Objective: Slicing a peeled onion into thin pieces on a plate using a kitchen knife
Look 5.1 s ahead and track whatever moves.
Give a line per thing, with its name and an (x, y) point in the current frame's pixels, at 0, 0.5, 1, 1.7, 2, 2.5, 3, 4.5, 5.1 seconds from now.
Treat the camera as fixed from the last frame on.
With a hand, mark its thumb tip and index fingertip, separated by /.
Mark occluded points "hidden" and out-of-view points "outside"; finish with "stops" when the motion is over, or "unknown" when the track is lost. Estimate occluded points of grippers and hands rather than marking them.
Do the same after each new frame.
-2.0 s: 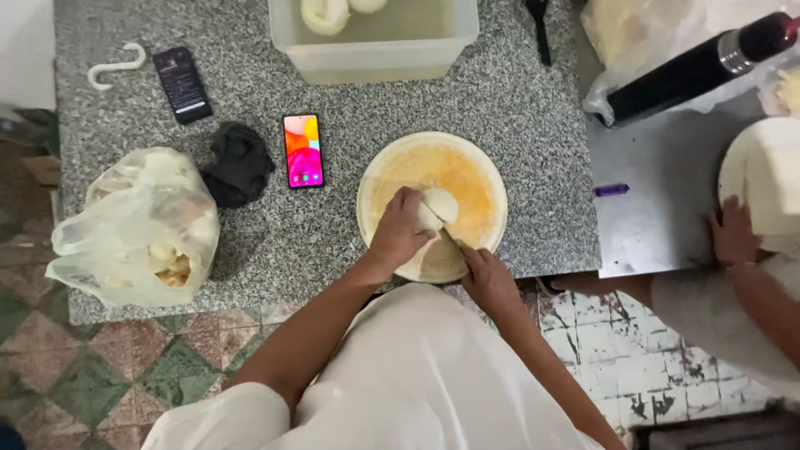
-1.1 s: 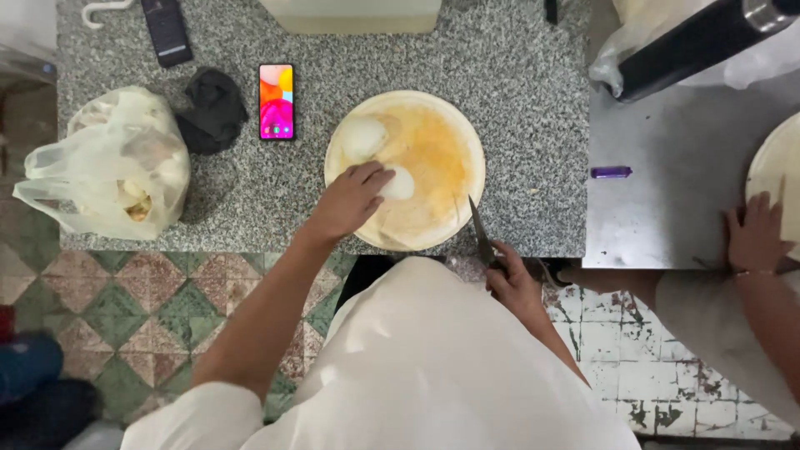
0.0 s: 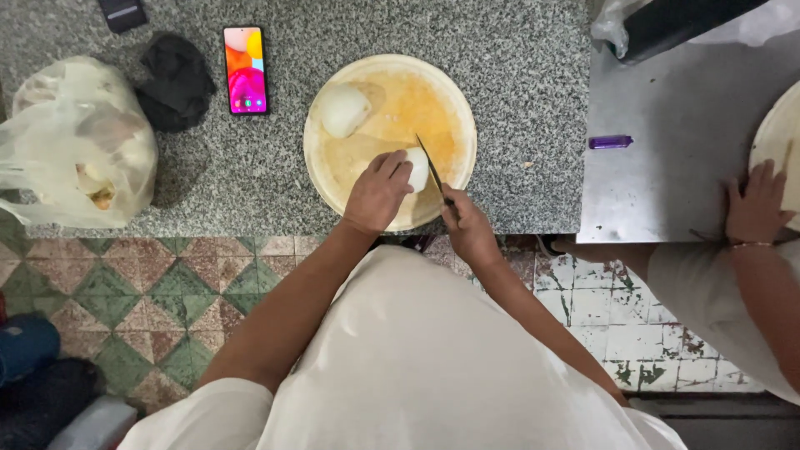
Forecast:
right hand: (447, 204)/(445, 183) (444, 200)/(441, 178) (444, 206)/(442, 183) (437, 218)/(437, 200) (445, 215)/(444, 192) (443, 217)/(442, 195) (436, 227)/(437, 206) (435, 216)/(436, 188) (435, 228)/(436, 204)

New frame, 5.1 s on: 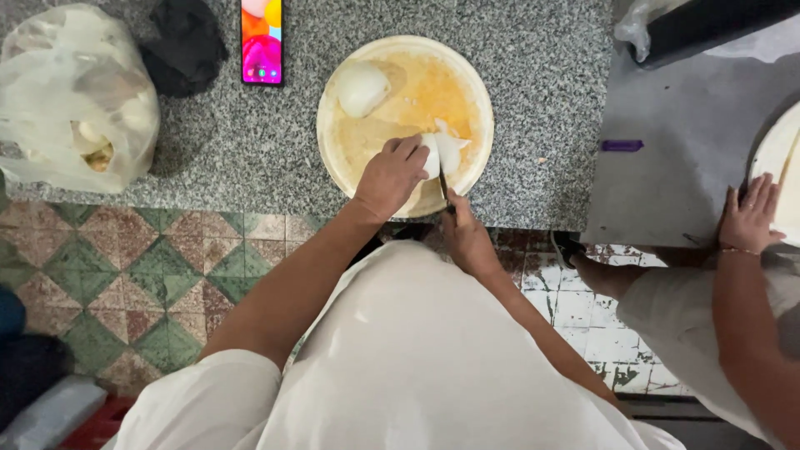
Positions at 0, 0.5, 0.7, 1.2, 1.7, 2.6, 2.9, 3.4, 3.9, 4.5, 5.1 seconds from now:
right hand: (446, 217)/(448, 193) (446, 201)/(448, 176) (442, 207)/(443, 185) (449, 207)/(449, 181) (436, 224)/(440, 197) (444, 216)/(445, 194) (451, 208)/(450, 179) (442, 212)/(442, 189) (446, 203)/(446, 176) (444, 210)/(447, 184) (437, 215)/(439, 192)

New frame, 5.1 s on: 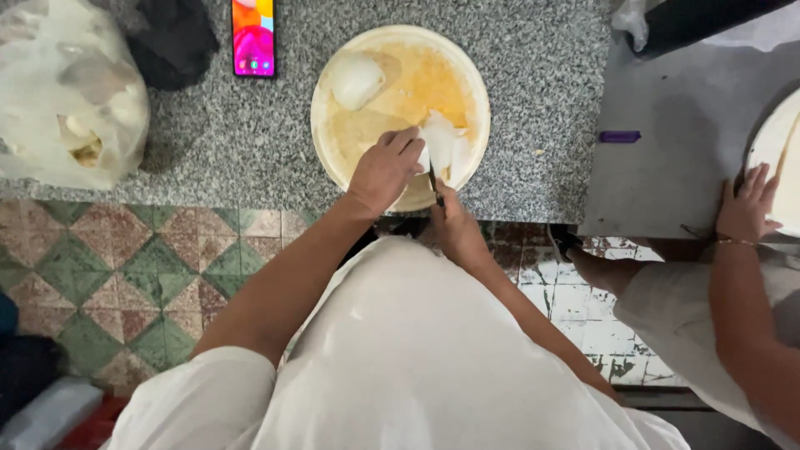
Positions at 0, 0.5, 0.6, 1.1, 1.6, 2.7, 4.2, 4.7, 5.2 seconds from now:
black-handled kitchen knife: (432, 179) (432, 167) (432, 174) (435, 169) (430, 181) (431, 169) (425, 180) (427, 167) (425, 164)
right hand: (434, 208)/(436, 185) (437, 198)/(441, 170) (432, 201)/(433, 176) (439, 209)/(441, 179) (427, 201)/(429, 179) (438, 204)/(439, 175) (426, 207)/(427, 183) (432, 203)/(433, 172) (433, 199)/(433, 167)

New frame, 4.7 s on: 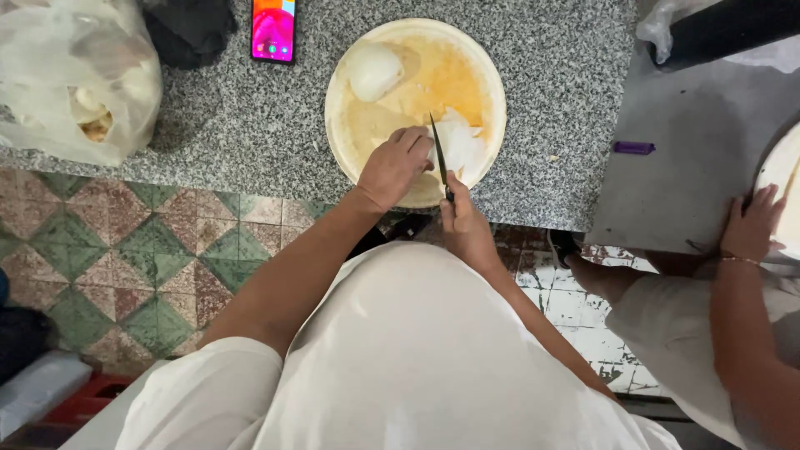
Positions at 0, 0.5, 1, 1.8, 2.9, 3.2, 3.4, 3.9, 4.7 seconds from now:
black-handled kitchen knife: (442, 166) (441, 163) (438, 180) (440, 166) (437, 166) (435, 180) (437, 181) (445, 173) (484, 206)
peeled onion half: (429, 155) (429, 154) (428, 155) (428, 156) (426, 156) (425, 157) (422, 163) (414, 166) (414, 166)
left hand: (432, 160)/(428, 143) (427, 160)/(428, 146) (434, 164)/(429, 143) (428, 161)/(428, 144) (428, 160)/(423, 147) (431, 163)/(427, 142) (432, 165)/(433, 134) (424, 152)/(442, 126) (426, 135)/(457, 130)
right hand: (445, 203)/(448, 171) (446, 198)/(448, 166) (438, 209)/(441, 186) (443, 198)/(446, 170) (438, 203)/(442, 171) (433, 209)/(435, 184) (438, 213)/(440, 184) (447, 200)/(448, 168) (478, 237)/(490, 221)

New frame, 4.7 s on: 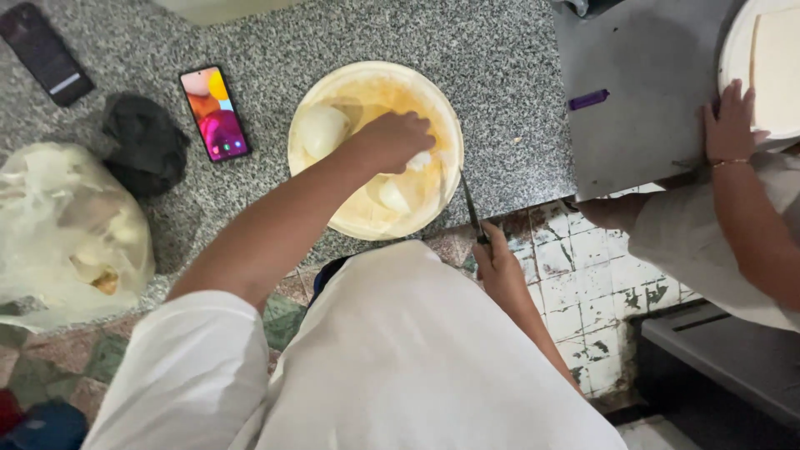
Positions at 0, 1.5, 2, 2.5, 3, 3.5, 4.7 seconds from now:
black-handled kitchen knife: (472, 214) (421, 168) (456, 197) (444, 181) (429, 188) (438, 190) (418, 186)
pile of thin onion slices: (416, 153) (408, 125) (404, 123) (400, 126) stops
left hand: (396, 165)/(421, 151) (404, 134)/(405, 92) (387, 153)/(400, 119) (389, 130)/(401, 109) (386, 129)/(385, 130) (384, 174)/(394, 133) (374, 131)/(376, 130)
right hand: (477, 245)/(483, 224) (429, 207)/(427, 178) (458, 235)/(462, 201) (458, 219)/(453, 185) (445, 222)/(438, 191) (446, 231)/(446, 200) (438, 208)/(435, 183)

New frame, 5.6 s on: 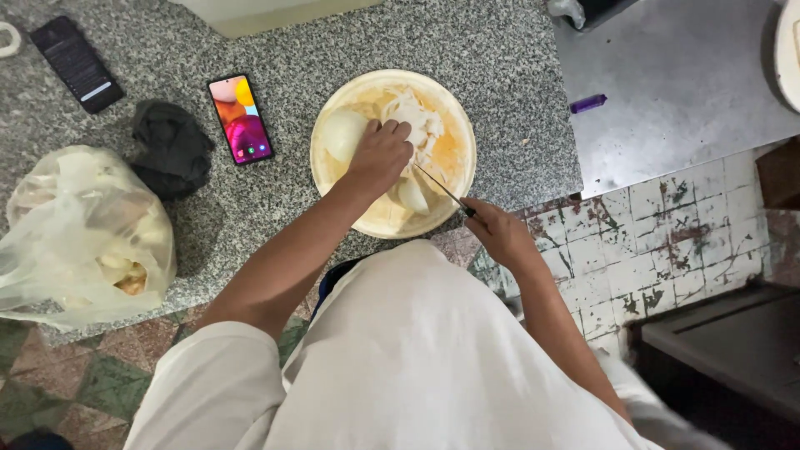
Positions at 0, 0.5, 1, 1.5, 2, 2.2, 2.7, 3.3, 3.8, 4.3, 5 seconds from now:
black-handled kitchen knife: (450, 194) (434, 188) (429, 182) (432, 165) (456, 163) (469, 182) (459, 183) (467, 178) (475, 184) (478, 181) (454, 172)
peeled onion half: (342, 134) (342, 134) (336, 123) (320, 129) stops
left hand: (406, 156)/(399, 158) (383, 130)/(400, 125) (368, 136)/(370, 105) (355, 151)/(361, 143) (383, 138)/(388, 135) (383, 147)/(390, 126) (400, 153)/(400, 152) (402, 155)/(398, 151) (399, 161)/(393, 166) (401, 167)/(396, 158) (403, 169)/(401, 165)
right hand: (470, 219)/(467, 196) (453, 208)/(447, 187) (443, 200)/(437, 184) (454, 188)/(449, 171) (471, 189)/(470, 170) (487, 203)/(488, 185) (484, 198)/(480, 179) (494, 197)/(485, 178) (499, 201)/(490, 182) (500, 198)/(492, 177) (481, 185)/(464, 168)

